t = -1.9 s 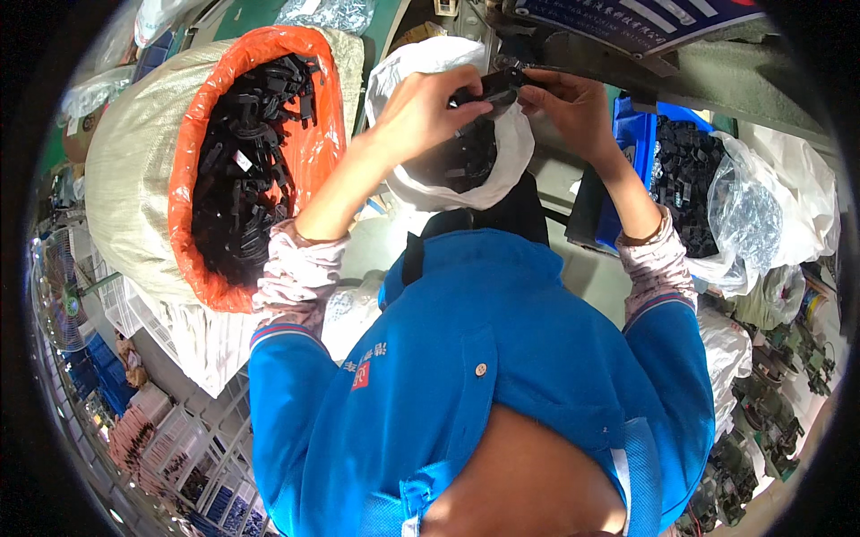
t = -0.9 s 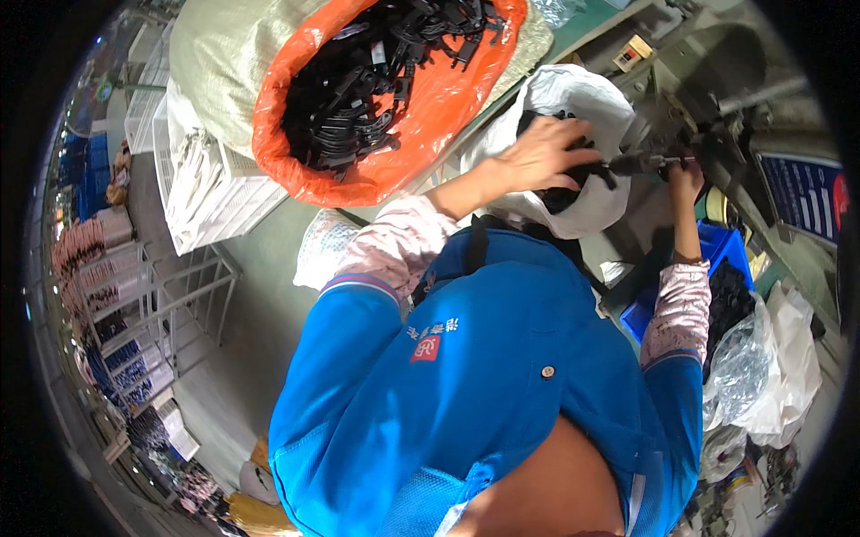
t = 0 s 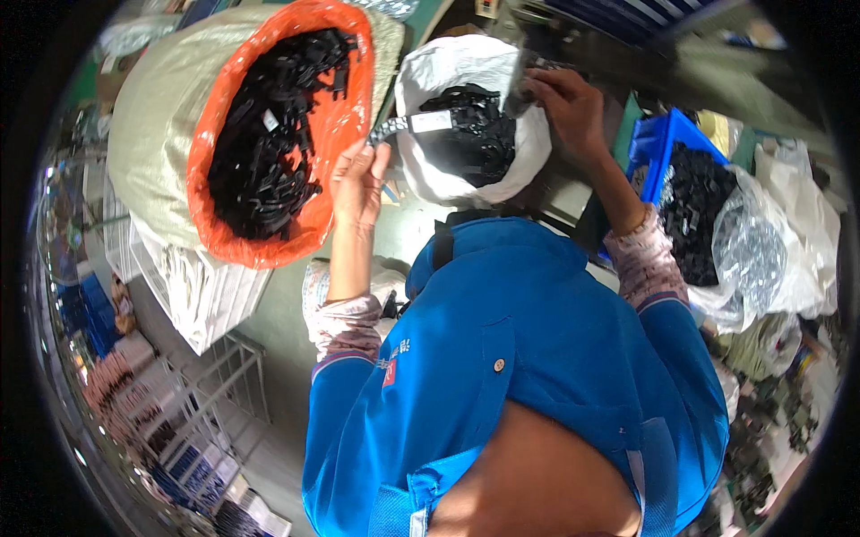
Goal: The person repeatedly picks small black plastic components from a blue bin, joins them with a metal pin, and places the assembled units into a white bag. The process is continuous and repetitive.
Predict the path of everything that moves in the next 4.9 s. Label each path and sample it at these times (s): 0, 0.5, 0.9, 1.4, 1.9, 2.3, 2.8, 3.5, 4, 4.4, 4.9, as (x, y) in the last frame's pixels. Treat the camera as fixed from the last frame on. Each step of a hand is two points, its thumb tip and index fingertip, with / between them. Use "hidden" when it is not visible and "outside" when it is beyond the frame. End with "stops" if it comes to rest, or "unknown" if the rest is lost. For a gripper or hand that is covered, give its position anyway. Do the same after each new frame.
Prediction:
curved black plastic lever: (400, 125) (540, 161) (597, 212) (609, 201) (646, 206) (627, 181) (612, 183) (555, 180) (554, 169) (539, 163) (541, 199)
small metal spring: hidden hidden hidden hidden (662, 219) (645, 210) (638, 204) (577, 173) (582, 172) (577, 170) (587, 160)
small black plastic block: hidden hidden hidden hidden hidden (621, 220) (649, 224) (592, 173) (594, 175) (591, 170) (599, 153)
left hand: (364, 152)/(363, 143) (514, 160)/(506, 130) (569, 218)/(589, 188) (623, 219)/(617, 213) (660, 229)/(657, 215) (645, 202)/(643, 196) (633, 205)/(636, 195) (576, 185)/(573, 172) (581, 180)/(572, 170) (572, 171)/(567, 166) (555, 167)/(552, 153)
right hand: (534, 83)/(531, 73) (568, 196)/(571, 177) (622, 232)/(627, 216) (651, 211)/(645, 197) (670, 227)/(662, 219) (616, 229)/(625, 208) (663, 231)/(661, 213) (612, 170)/(596, 161) (611, 174)/(596, 159) (601, 175)/(589, 162) (614, 149)/(599, 136)

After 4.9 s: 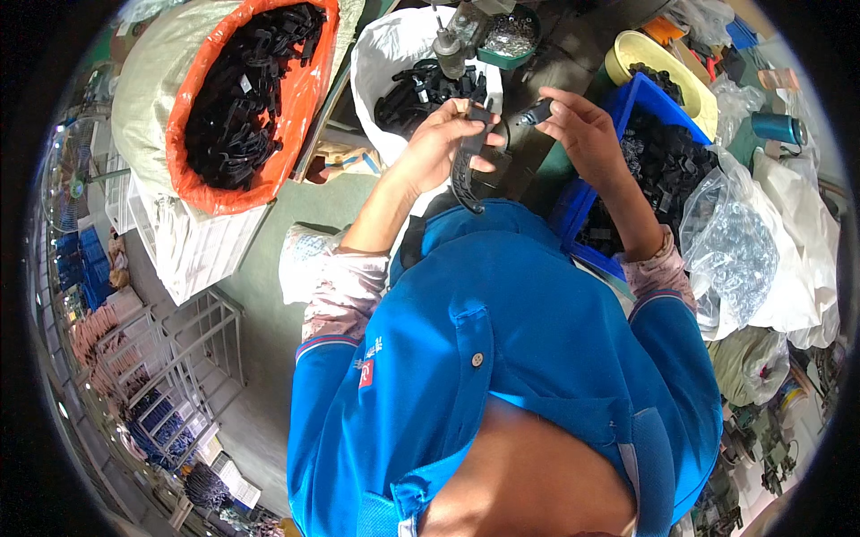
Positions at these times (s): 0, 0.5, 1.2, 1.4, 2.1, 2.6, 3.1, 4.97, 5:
curved black plastic lever: (466, 154) (488, 164) (507, 136) (519, 131) (501, 89) (466, 91) (439, 76) (425, 43) (439, 43)
black plastic bracket: hidden hidden hidden hidden (657, 69) (523, 82) (480, 70) (458, 29) (474, 30)
left hand: (480, 120)/(485, 109) (511, 148)/(521, 132) (522, 141)/(509, 132) (523, 138)/(506, 142) (507, 114)/(490, 121) (477, 107)/(451, 106) (443, 90)/(421, 86) (437, 56)/(431, 45) (446, 57)/(441, 45)
right hand: (556, 106)/(542, 95) (546, 102)/(541, 94) (547, 133)/(537, 125) (607, 80)/(597, 73) (675, 70)/(667, 64) (544, 89)/(537, 70) (495, 80)/(485, 62) (546, 70)/(552, 48) (558, 71)/(565, 50)

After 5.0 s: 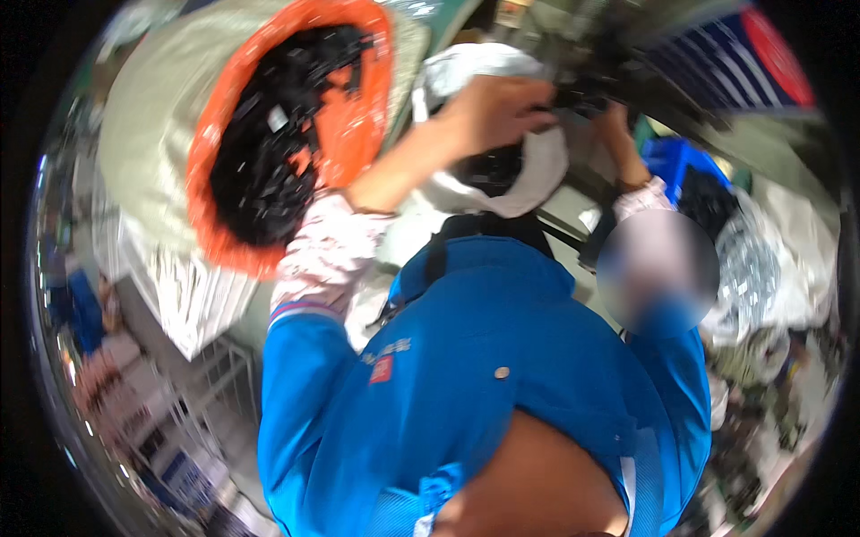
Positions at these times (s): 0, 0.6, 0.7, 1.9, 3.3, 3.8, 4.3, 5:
curved black plastic lever: hidden hidden (310, 202) (560, 229) (620, 190) (630, 188) (598, 181) (580, 186)
small black plastic block: hidden hidden hidden hidden (635, 205) (642, 203) (617, 194) (612, 181)
small metal spring: hidden hidden hidden hidden hidden (665, 210) (625, 190) (602, 179)
left hand: (553, 123)/(544, 108) (313, 182)/(302, 176) (298, 182)/(290, 179) (554, 243)/(571, 211) (641, 195)/(639, 183) (643, 218)/(644, 201) (623, 208)/(616, 176) (598, 192)/(598, 183)
right hand: (592, 110)/(597, 88) (600, 92)/(598, 83) (600, 93)/(597, 85) (585, 231)/(588, 208) (631, 225)/(630, 215) (671, 216)/(667, 202) (640, 197)/(632, 176) (628, 189)/(615, 178)

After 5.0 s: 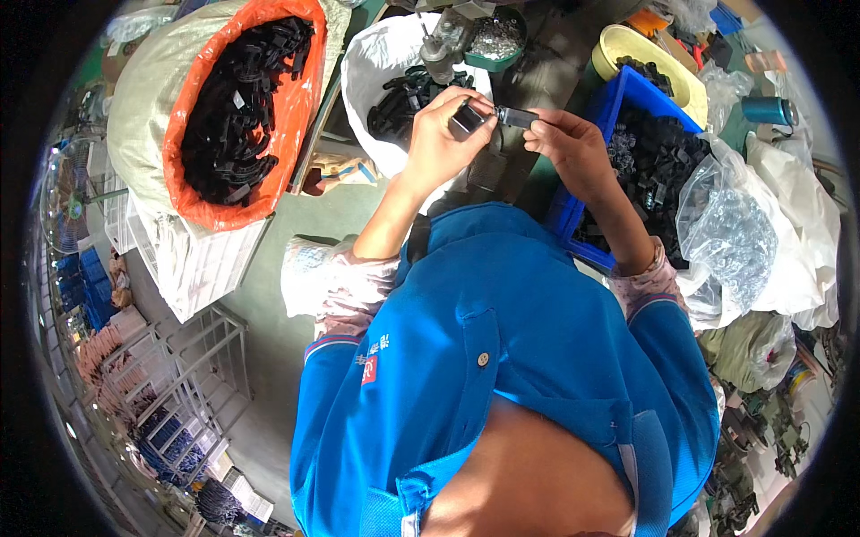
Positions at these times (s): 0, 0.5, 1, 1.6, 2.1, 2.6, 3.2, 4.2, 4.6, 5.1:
curved black plastic lever: (466, 121) (467, 134) (482, 160) (493, 161) (522, 132) (523, 132) (496, 114) (499, 92) (452, 93) (417, 73)
small black plastic block: (520, 118) (530, 111) (541, 110) (537, 121) (547, 121) hidden hidden hidden hidden hidden
small metal spring: (501, 114) (508, 108) (520, 125) hidden hidden hidden hidden hidden hidden hidden
black plastic bracket: hidden hidden hidden hidden hidden hidden hidden (604, 84) (507, 83) (459, 66)
left hand: (491, 126)/(488, 116) (485, 104)/(483, 100) (509, 150)/(518, 130) (520, 148)/(523, 136) (540, 142)/(522, 126) (523, 145)/(499, 149) (504, 134)/(476, 147) (504, 112)/(482, 117) (462, 110)/(436, 108) (425, 86)/(403, 82)
right hand: (539, 125)/(527, 116) (550, 113)/(539, 105) (561, 103)/(544, 92) (551, 119)/(541, 110) (564, 131)/(557, 122) (646, 77)/(651, 75) (682, 91)/(680, 93) (613, 88)/(604, 65) (514, 98)/(512, 74) (460, 76)/(457, 56)

